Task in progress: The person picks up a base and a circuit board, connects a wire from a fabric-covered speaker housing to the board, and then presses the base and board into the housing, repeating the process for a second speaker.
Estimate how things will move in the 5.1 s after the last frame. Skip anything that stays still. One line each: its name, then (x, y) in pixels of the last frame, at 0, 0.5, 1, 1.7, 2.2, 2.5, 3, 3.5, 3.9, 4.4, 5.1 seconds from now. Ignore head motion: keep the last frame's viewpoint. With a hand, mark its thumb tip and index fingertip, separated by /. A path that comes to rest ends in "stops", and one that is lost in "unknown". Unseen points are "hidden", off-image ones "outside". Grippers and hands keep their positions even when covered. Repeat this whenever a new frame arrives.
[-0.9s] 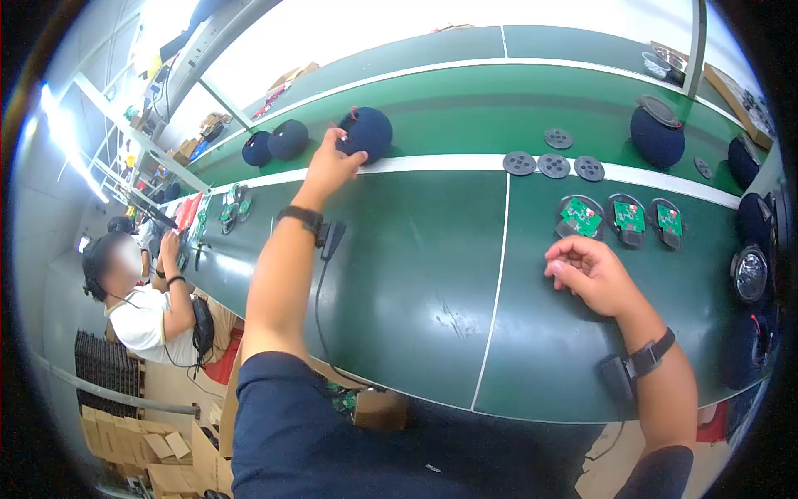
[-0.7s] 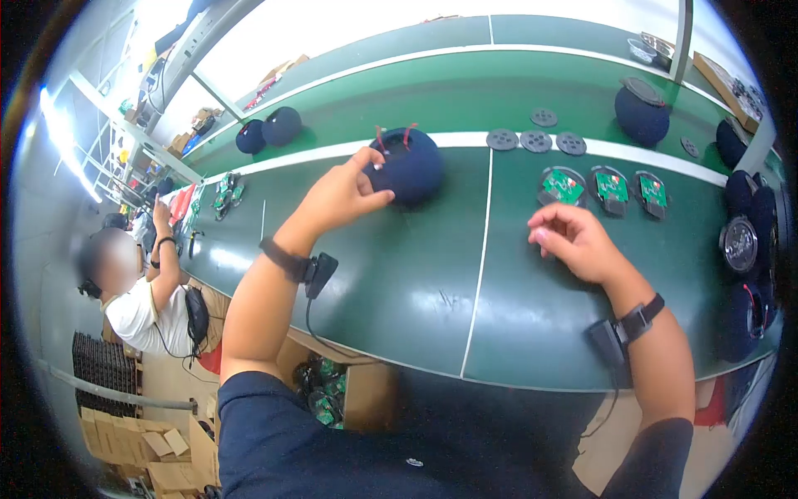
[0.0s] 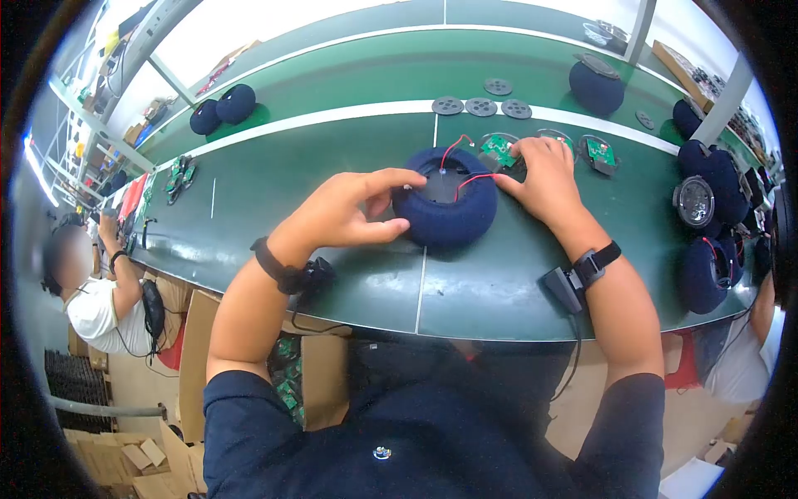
navy fabric-covered speaker housing with red wires: (445, 197) (439, 215) stops
green circuit board on round gray base: (499, 151) (525, 135) (392, 151) (400, 158) (403, 161) (404, 163) (401, 165) (406, 171) stops
left hand: (397, 220)/(415, 181) (373, 146)/(375, 122) (383, 173)/(384, 117) (394, 169)/(377, 119) (400, 176)/(379, 119) (401, 178)/(380, 122) (395, 181)/(375, 122) (398, 180)/(376, 122) (398, 176)/(379, 122) (415, 180)/(394, 124) (408, 170)/(398, 123)
right hand: (501, 179)/(519, 152) (543, 124)/(538, 121) (445, 191)/(424, 163) (464, 176)/(470, 165) (454, 183)/(452, 162) (458, 176)/(447, 164) (444, 199)/(447, 188) (443, 202)/(441, 189) (440, 210)/(440, 200) stops

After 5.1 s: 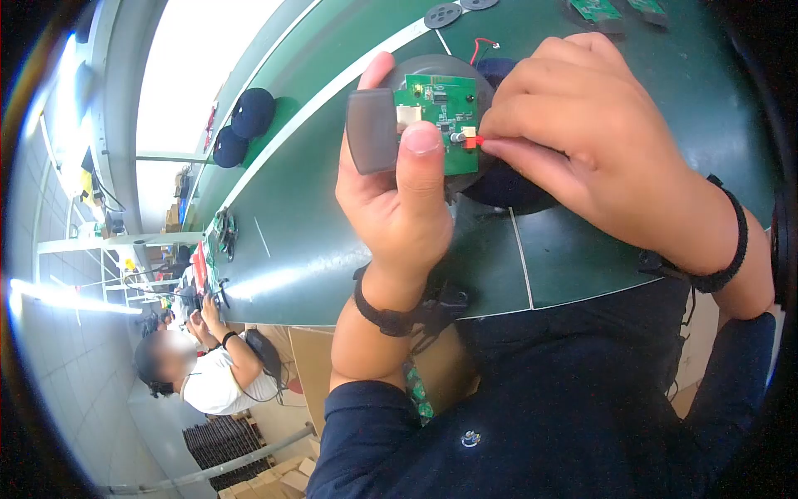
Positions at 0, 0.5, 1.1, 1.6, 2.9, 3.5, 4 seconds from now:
green circuit board on round gray base: (435, 124) (421, 122) (428, 121) (441, 118) (410, 126) (401, 130) (419, 129)
left hand: (423, 121)/(376, 61) (412, 124)/(360, 63) (403, 120)/(377, 62) (415, 119)/(379, 66) (393, 126)/(353, 83) (385, 127)/(345, 84) (402, 126)/(356, 77)
right hand: (510, 149)/(505, 134) (500, 140)/(500, 127) (497, 144)/(498, 132) (515, 99)/(514, 92) (479, 13)/(450, 35) (482, 118)/(466, 105) (503, 128)/(493, 115)

